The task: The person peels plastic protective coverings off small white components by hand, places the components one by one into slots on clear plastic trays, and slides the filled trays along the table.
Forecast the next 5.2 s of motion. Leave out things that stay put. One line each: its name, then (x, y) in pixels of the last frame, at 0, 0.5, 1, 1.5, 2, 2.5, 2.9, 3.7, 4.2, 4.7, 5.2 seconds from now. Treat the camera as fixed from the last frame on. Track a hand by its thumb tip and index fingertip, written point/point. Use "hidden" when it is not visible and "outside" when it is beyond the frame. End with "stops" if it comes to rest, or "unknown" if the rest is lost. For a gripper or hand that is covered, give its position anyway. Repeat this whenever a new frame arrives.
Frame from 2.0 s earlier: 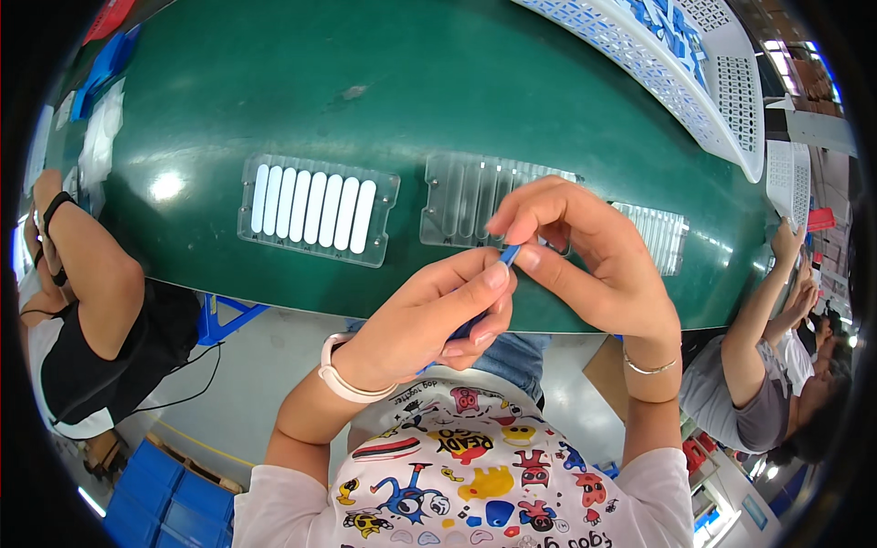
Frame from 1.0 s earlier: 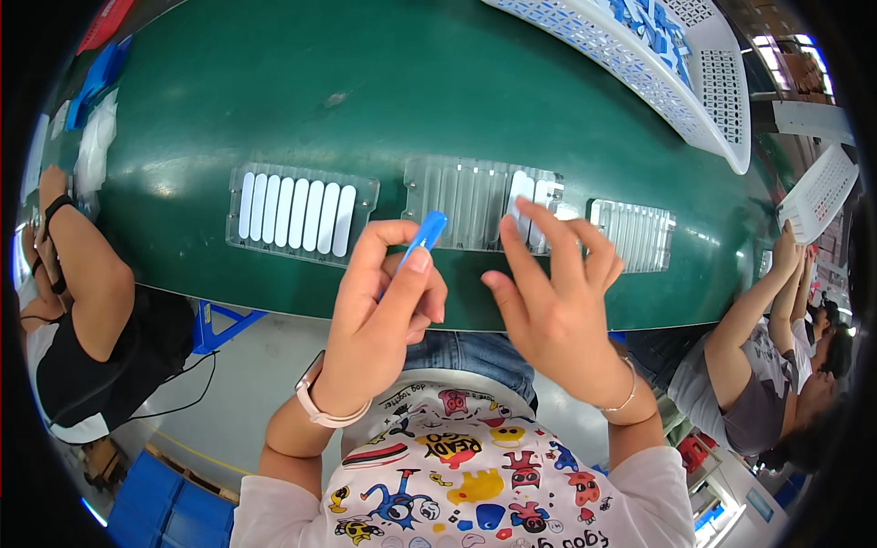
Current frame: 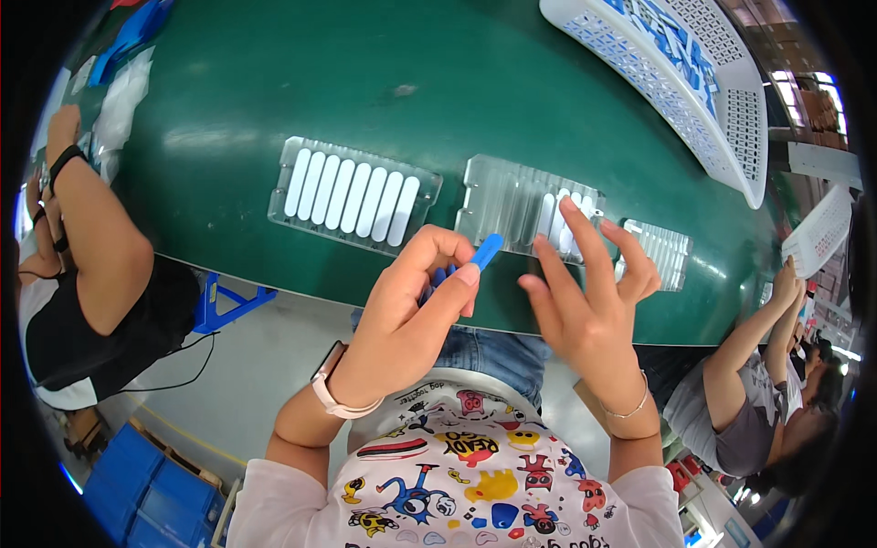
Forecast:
bunch of blue and white strips: (455, 273) (439, 284) (357, 339) (372, 288) (394, 270) (456, 223) (437, 236) (491, 281) (498, 280) (442, 277) (414, 285)
blue and white strip: (484, 255) (504, 262) (527, 209) stops
blue and white strip: hidden hidden hidden hidden hidden hidden hidden hidden (536, 265) (562, 172) (515, 208)
left hand: (471, 271)/(473, 265) (493, 277)/(480, 283) (382, 282)/(411, 255) (344, 183)/(374, 210) (354, 173)/(400, 217) (427, 202)/(468, 182) (397, 190)/(426, 186) (530, 269)/(528, 290) (532, 290)/(531, 290) (467, 286)/(476, 297) (441, 287)/(443, 289)
right hand: (538, 274)/(552, 250) (533, 272)/(543, 244) (525, 256)/(542, 242) (427, 360)/(415, 313) (423, 325)/(414, 311) (478, 254)/(491, 245) (488, 287)/(517, 259) (536, 255)/(533, 221) (551, 251)/(550, 238) (579, 199)/(590, 199) (523, 259)/(521, 208)

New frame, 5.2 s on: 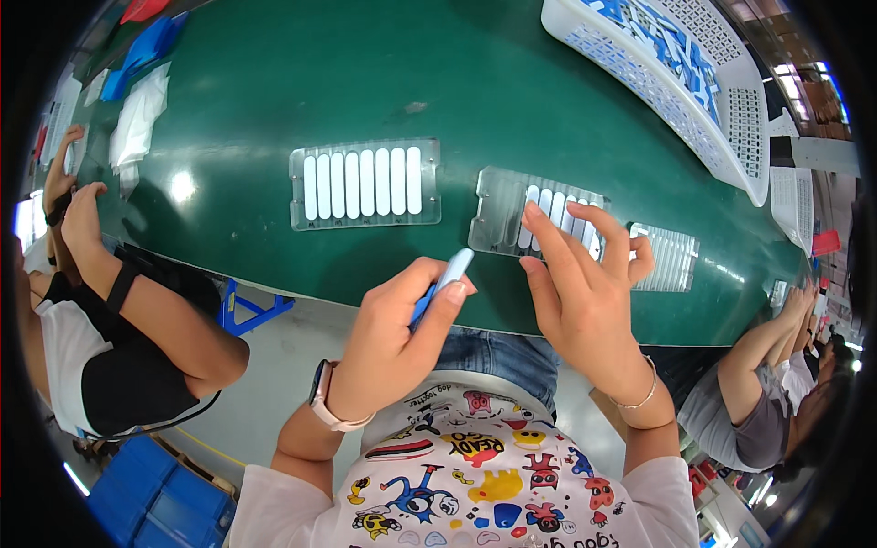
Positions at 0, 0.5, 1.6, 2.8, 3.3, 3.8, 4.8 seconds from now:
clear slotted plastic tray: (364, 184) (364, 184) (364, 184) (364, 184) (364, 184) (224, 152) (245, 141)
clear slotted plastic tray: (540, 218) (540, 218) (540, 218) (540, 218) (499, 184) (353, 145) (369, 146)
clear slotted plastic tray: (662, 258) (662, 258) (662, 258) (662, 258) (662, 258) (662, 258) (619, 256)
bunch of blue and white strips: (434, 290) (454, 313) (424, 280) (385, 296) (275, 260) (255, 262) (393, 289)
blue and white strip: (528, 216) (342, 146) stops
blue and white strip: hidden (500, 287) (522, 222) (328, 147) stops
blue and white strip: hidden hidden hidden (504, 219) hidden hidden (315, 148)
left hand: (459, 292)/(461, 294) (483, 315)/(484, 306) (455, 279)/(462, 287) (419, 291)/(407, 303) (304, 243)/(315, 255) (272, 244)/(283, 255) (443, 290)/(421, 314)
right hand: (536, 264)/(533, 217) (504, 291)/(492, 271) (546, 210)/(556, 198) (520, 199)/(534, 182) (503, 241)/(511, 140) (407, 186)/(406, 122) (634, 260)/(641, 219)

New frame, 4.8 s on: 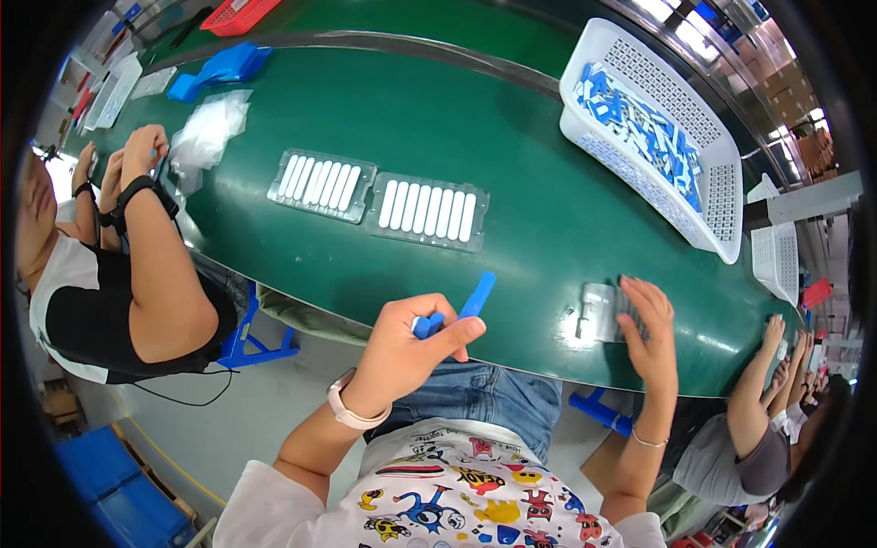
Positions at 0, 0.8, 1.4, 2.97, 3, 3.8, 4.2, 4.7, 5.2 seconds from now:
clear slotted plastic tray: (610, 314) (547, 305) stops
bunch of blue and white strips: (438, 321) (509, 382) (511, 365) (508, 365) (507, 365) (506, 353) (499, 340) (502, 344) (505, 357)
blue and white strip: (477, 296) (591, 293) stops
blue and white strip: hidden hidden (537, 355) (586, 294) (589, 291) (582, 294) stops
blue and white strip: hidden hidden hidden hidden hidden (554, 344) (576, 298) stops
blue and white strip: hidden hidden hidden hidden hidden hidden hidden (531, 327) (553, 342)
left hand: (478, 323)/(457, 343) (542, 385)/(520, 384) (537, 361)/(548, 365) (513, 345)/(531, 356) (517, 347)/(533, 357) (535, 355)/(529, 361) (512, 339)/(531, 338) (523, 344)/(526, 349) (537, 356)/(532, 363)
right hand: (623, 320)/(629, 285) (592, 322)/(598, 315) (562, 366)/(559, 338) (599, 281)/(595, 277) (599, 282)/(596, 279) (562, 347)/(561, 335) (585, 329)/(590, 317) (571, 341)/(588, 312) (568, 351)/(555, 333)

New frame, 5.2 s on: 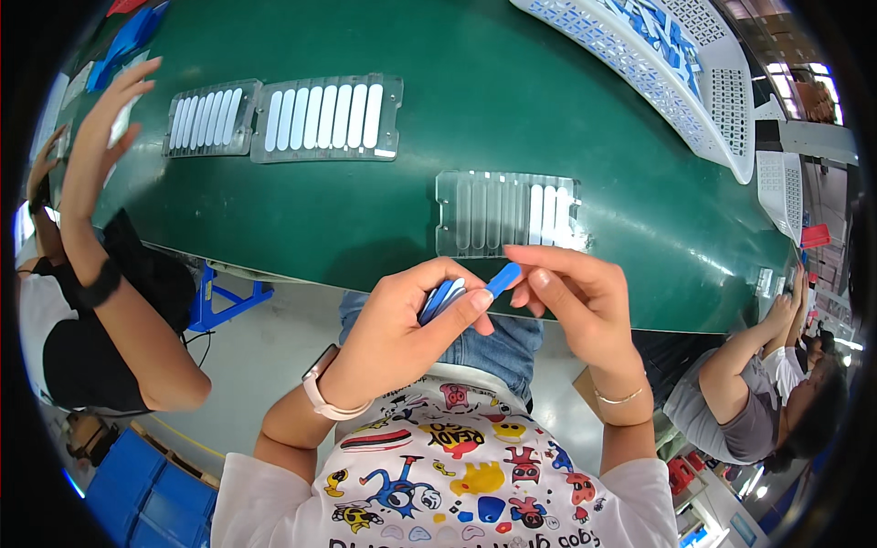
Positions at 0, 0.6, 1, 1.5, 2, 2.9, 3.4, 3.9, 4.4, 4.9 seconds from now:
bunch of blue and white strips: (443, 299) (433, 304) (452, 307) (436, 307) (416, 282) (434, 287) (441, 310) (407, 331) (415, 337) (402, 337)
blue and white strip: (502, 281) (520, 212) (519, 215) (519, 215) (519, 215) (519, 215) (519, 215) (519, 215) (519, 215) hidden
blue and white strip: hidden hidden (479, 302) (490, 294) (509, 212) (502, 220) stops
blue and white strip: hidden hidden hidden hidden hidden (443, 326) (450, 316) (455, 305) (465, 297) (503, 209)
left hand: (486, 297)/(482, 303) (452, 302)/(484, 268) (474, 316)/(486, 290) (469, 308)/(476, 297) (429, 280)/(452, 277) (439, 286)/(464, 284) (445, 279)/(468, 301) (451, 293)/(456, 317) (457, 317)/(443, 332) (443, 287)/(420, 339)
right hand: (530, 287)/(509, 263) (535, 251)/(536, 245) (521, 268)/(528, 247) (503, 290)/(506, 268) (504, 271)/(517, 235) (468, 306)/(474, 277) (460, 320)/(472, 287) (485, 273)/(477, 255) (500, 267)/(488, 256) (534, 238)/(539, 232)

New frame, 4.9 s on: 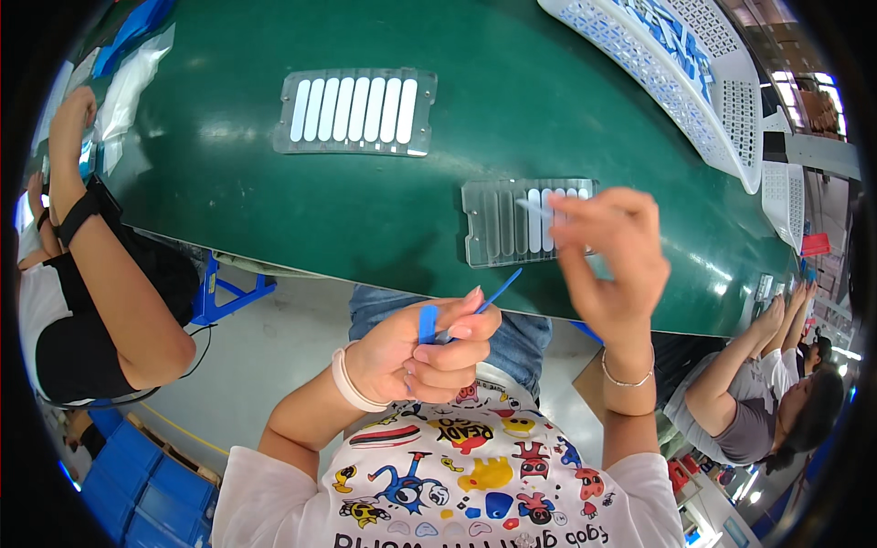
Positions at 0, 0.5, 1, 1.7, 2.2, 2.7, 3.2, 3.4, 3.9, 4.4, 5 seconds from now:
clear slotted plastic tray: (355, 111) (355, 111) (355, 111) (355, 111) (355, 111) (355, 111) (355, 111) (355, 111) (355, 111) (355, 111) (307, 111)
clear slotted plastic tray: (530, 221) (530, 221) (530, 221) (530, 221) (530, 221) (530, 221) (530, 221) (530, 221) (530, 221) (530, 221) (476, 123)
bunch of blue and white strips: (432, 333) (439, 328) (443, 280) (463, 250) (479, 248) (431, 273) (454, 295) (454, 298) (410, 283) (370, 267) (348, 253)
blue and white strip: (499, 290) (498, 297) (562, 254) (537, 229) (515, 243) (501, 217) (501, 217) (501, 217) (501, 217) (501, 217) hidden
blue and white strip: hidden hidden hidden hidden hidden (464, 247) (482, 285) (488, 293) (499, 215) (495, 211) hidden
left hand: (473, 283)/(451, 334) (478, 280)/(457, 336) (440, 269)/(453, 311) (459, 265)/(472, 297) (471, 260)/(488, 278) (447, 272)/(469, 283) (471, 288)/(495, 297) (470, 286)/(491, 304) (431, 275)/(447, 293) (386, 255)/(406, 270) (355, 239)/(379, 249)
right hand: (563, 238)/(571, 231) (506, 308)/(496, 267) (584, 240)/(589, 237) (545, 229)/(547, 217) (527, 218)/(541, 183) (502, 260)/(483, 240) (506, 280)/(494, 259) (506, 275)/(505, 262) (507, 201)/(517, 136) (538, 285)/(535, 211) (475, 184)/(497, 80)

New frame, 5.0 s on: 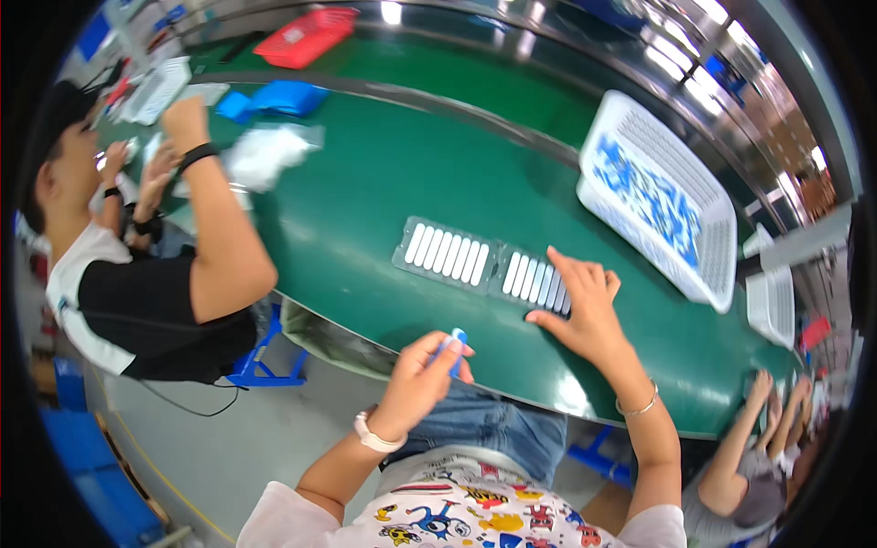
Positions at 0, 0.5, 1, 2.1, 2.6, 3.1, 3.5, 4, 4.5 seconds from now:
clear slotted plastic tray: (445, 253) (310, 187) (310, 187) (310, 187) hidden hidden hidden hidden hidden
clear slotted plastic tray: (539, 282) (391, 214) stops
clear slotted plastic tray: hidden hidden hidden (404, 145) (520, 249) (567, 335) stops
bunch of blue and white strips: (448, 352) (396, 303) (555, 277) (438, 346) (438, 341) (540, 384) (555, 385) (539, 367) (557, 397)
blue and white strip: hidden hidden hidden hidden (456, 328) (580, 374) (595, 386) (600, 356) (596, 346)
left hand: (457, 343)/(468, 354) (396, 291)/(412, 295) (557, 266)/(562, 283) (446, 345)/(462, 345) (452, 342)/(464, 338) (569, 385)/(560, 394) (581, 382)/(576, 395) (554, 366)/(566, 371) (554, 392)/(571, 375)
right hand: (532, 322)/(555, 256) (439, 303)/(449, 235) (749, 350)/(753, 335) (489, 100)/(507, 57) (544, 286)/(544, 238) (594, 381)/(594, 363) (597, 384)/(603, 372) (604, 380)/(608, 376) (603, 344)/(612, 323)

